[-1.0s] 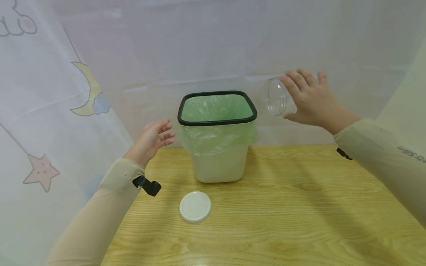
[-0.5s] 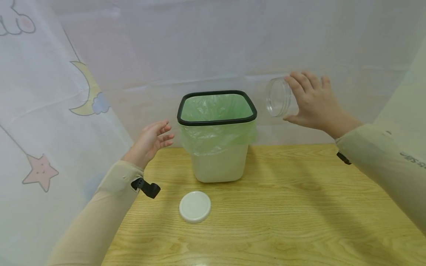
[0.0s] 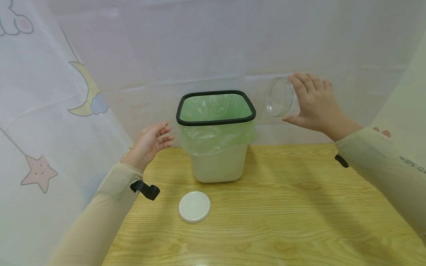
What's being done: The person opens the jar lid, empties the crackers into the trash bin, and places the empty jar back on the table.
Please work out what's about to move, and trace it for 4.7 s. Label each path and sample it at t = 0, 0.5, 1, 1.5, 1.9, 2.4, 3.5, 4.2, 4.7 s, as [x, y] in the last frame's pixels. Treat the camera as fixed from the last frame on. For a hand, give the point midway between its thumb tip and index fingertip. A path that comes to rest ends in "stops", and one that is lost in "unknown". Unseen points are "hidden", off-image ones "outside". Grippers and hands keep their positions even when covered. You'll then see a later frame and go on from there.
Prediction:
clear plastic jar: [287, 98] [289, 101] [291, 105] [291, 109] [291, 114] [291, 118] [291, 129] [290, 134] [289, 138]
left hand: [170, 123] [170, 125] [169, 128] [169, 130] [169, 131] [168, 133] [167, 137] [168, 140] [168, 141]
right hand: [293, 100] [296, 101] [299, 104] [296, 110] [296, 113] [298, 115] [300, 126] [299, 131] [300, 135]

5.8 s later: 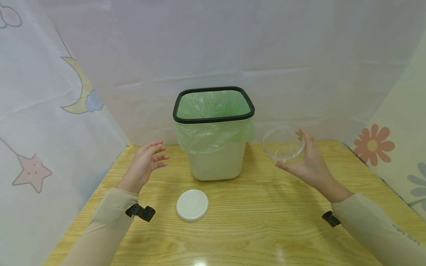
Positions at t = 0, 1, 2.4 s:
clear plastic jar: [284, 151] [281, 163] [270, 177]
left hand: [164, 143] [164, 150] [165, 158]
right hand: [293, 147] [291, 157] [280, 172]

